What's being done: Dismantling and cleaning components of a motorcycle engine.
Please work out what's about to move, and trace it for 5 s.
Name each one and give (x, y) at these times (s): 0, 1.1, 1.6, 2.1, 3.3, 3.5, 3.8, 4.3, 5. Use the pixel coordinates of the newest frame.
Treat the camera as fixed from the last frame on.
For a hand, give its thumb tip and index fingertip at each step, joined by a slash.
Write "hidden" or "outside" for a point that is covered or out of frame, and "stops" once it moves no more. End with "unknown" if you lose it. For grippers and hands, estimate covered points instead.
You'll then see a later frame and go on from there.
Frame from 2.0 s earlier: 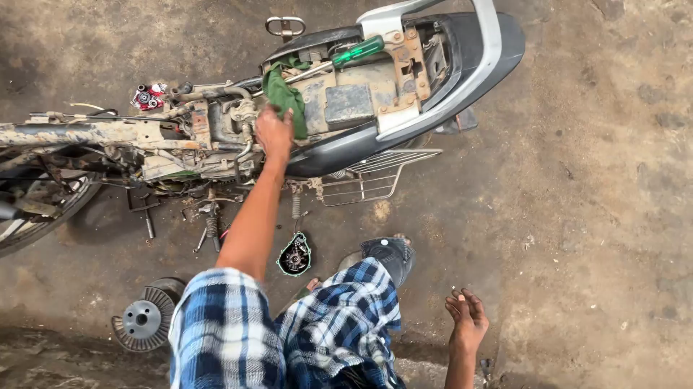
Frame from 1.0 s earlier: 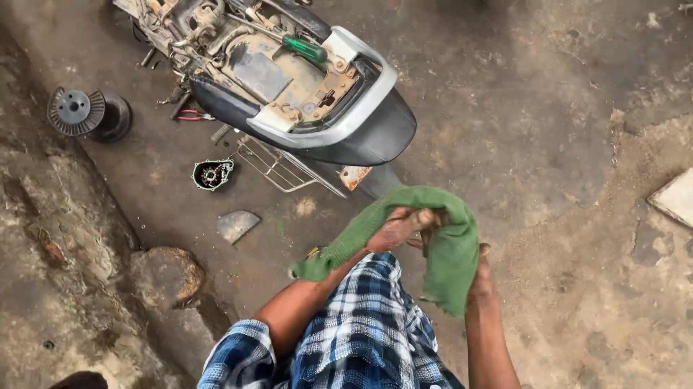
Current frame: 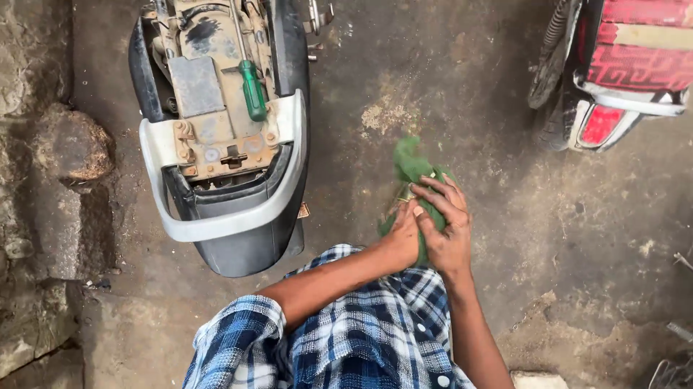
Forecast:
green cloth rag: (417, 184) outside outside outside outside outside outside outside outside
left hand: (441, 234)/(438, 200) outside outside outside (265, 6)/outside (265, 3)/outside (265, 3)/outside (270, 2)/outside (262, 9)/(257, 0)
right hand: (416, 212)/(415, 190) outside outside outside outside outside outside outside outside

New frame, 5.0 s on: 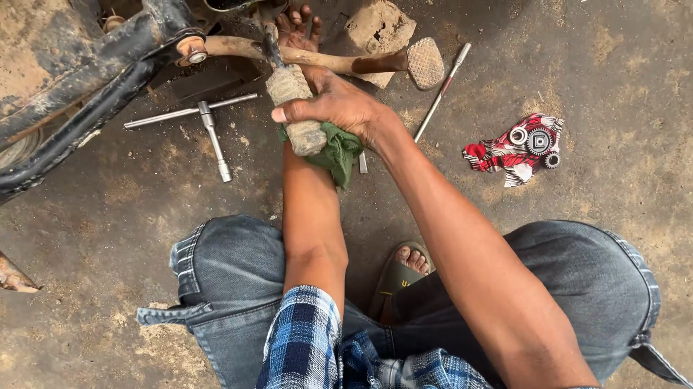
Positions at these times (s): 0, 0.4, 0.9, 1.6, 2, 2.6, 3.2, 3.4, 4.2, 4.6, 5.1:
green cloth rag: (334, 149) (337, 150) (350, 145) (316, 130) (364, 125) (426, 137) (445, 125) (434, 140) (353, 143) (357, 131) (410, 150)
ribbed rubber footpeg: (296, 110) (296, 109) (302, 104) (276, 64) (289, 83) stops
left hand: (270, 35)/(279, 18) (297, 23)/(315, 9) (344, 79)/(363, 75) (393, 86)/(398, 92) (388, 117)/(384, 122) (433, 117)/(433, 107) (437, 120)/(434, 122) (435, 133)/(440, 127) (355, 104)/(349, 115) (364, 107)/(351, 99) (434, 125)/(424, 107)
right hand: (278, 119)/(275, 89) (276, 118)/(280, 68) (282, 113)/(289, 68) (260, 64)/(258, 46) (362, 77)/(370, 77) (449, 107)/(440, 106) (448, 130)/(442, 131) (437, 132)/(437, 127) (362, 125)/(346, 123) (385, 118)/(392, 124) (443, 111)/(439, 115)

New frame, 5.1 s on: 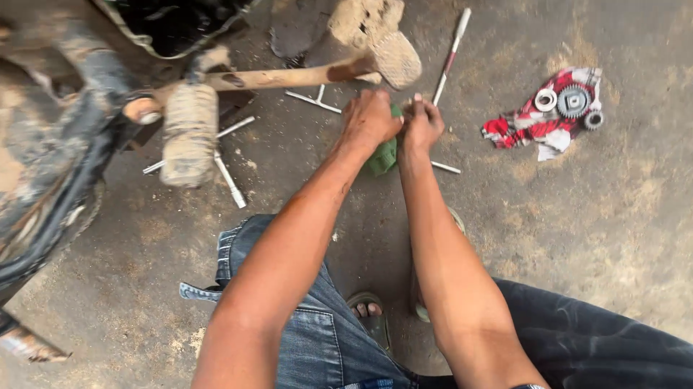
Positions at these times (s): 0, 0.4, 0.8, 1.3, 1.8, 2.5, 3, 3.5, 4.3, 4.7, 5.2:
green cloth rag: (383, 149) (416, 132) (432, 108) (344, 177) (282, 183) stops
long T-handle wrench with red band: (447, 65) (447, 65) (447, 65) (447, 65) (447, 65) (382, 115) (326, 87) hidden hidden (286, 102) (320, 147)
short steel chisel rod: (354, 130) (354, 130) (354, 130) (354, 130) (354, 130) (331, 147) (262, 119) stops
left hand: (400, 119)/(386, 101) (458, 87)/(429, 92) (455, 90)/(436, 73) (356, 150)/(363, 129) (270, 171)/(261, 145) (249, 127)/(242, 122) (236, 174)/(234, 159) (240, 198)/(238, 184) (243, 173)/(238, 161) (230, 150)/(217, 142) (242, 159)/(236, 148)
right hand: (419, 97)/(416, 102) (442, 104)/(436, 105) (457, 96)/(453, 88) (418, 68)/(411, 55) (453, 69)/(426, 51) (442, 133)/(443, 128) (307, 62)/(307, 65) unknown

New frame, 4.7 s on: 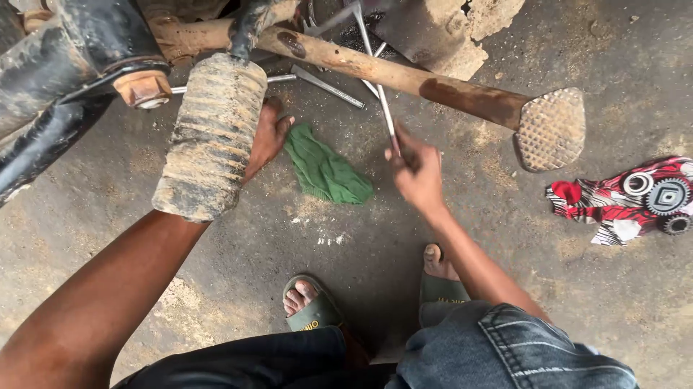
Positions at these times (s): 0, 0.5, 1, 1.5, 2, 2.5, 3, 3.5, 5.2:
red-handled pliers: hidden hidden hidden (406, 83) (386, 98) outside (389, 1) outside outside
long T-handle wrench with red band: (384, 103) (430, 178) stops
left hand: (289, 127)/(278, 112) (294, 133)/(291, 117) (305, 154)/(308, 137) (354, 115)/(341, 74) (348, 33)/(339, 24) outside (305, 6)/outside (296, 22)/outside (311, 18)/outside
right hand: (391, 152)/(394, 124) (442, 157)/(447, 142) (303, 54)/(298, 12) (411, 49)/(417, 39) (366, 80)/(354, 57) (471, 26)/outside (449, 20)/outside outside outside

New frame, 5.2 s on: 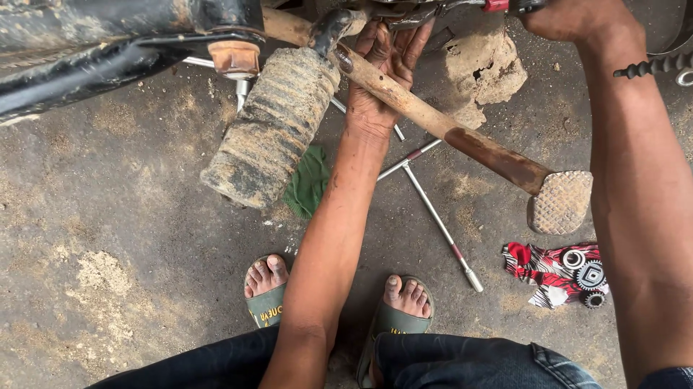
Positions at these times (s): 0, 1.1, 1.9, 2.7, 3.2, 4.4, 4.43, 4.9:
red-handled pliers: (476, 5) (387, 60) (390, 87) (401, 69) (409, 55) (380, 98) (383, 97) (387, 102)
left hand: (382, 42)/(386, 13) (368, 40)/(374, 20) (363, 54)/(377, 30) (406, 64)/(393, 59) (391, 49)/(384, 45) (378, 45)/(392, 52) (370, 44)/(391, 54) (392, 48)/(399, 42)
right hand: (528, 13)/outside (387, 107)/(383, 79) (375, 98)/(373, 90) (362, 74)/(394, 50) (381, 60)/(414, 50) (354, 120)/(361, 98) (356, 118)/(365, 96) (381, 119)/(368, 89)

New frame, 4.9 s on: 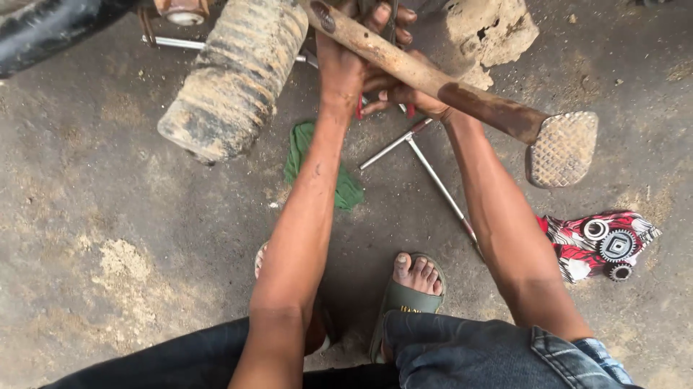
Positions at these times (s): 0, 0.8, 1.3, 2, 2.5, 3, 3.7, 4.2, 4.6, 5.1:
red-handled pliers: (388, 70) (402, 57) (391, 49) (401, 49) (385, 119) (396, 133) (352, 93) (356, 80) (364, 74) (366, 78)
ribbed rubber footpeg: (235, 78) (235, 78) (235, 78) (235, 78) (235, 78) (235, 78) (221, 89) (331, 162) (331, 151) (313, 140)
left hand: (386, 7)/(394, 2) (401, 49)/(399, 26) (386, 19)/(381, 8) (407, 45)/(382, 3) outside outside (81, 95)/(266, 60) (321, 194)/(377, 108) (368, 152)/(366, 87) (351, 137)/(344, 77)
right hand: (384, 90)/(369, 61) (412, 108)/(399, 103) (401, 90)/(387, 86) (389, 55)/(389, 50) (364, 157)/(366, 142) (383, 176)/(383, 159) (354, 140)/(325, 85) (361, 114)/(355, 93) (361, 106)/(351, 77) (361, 110)/(354, 77)

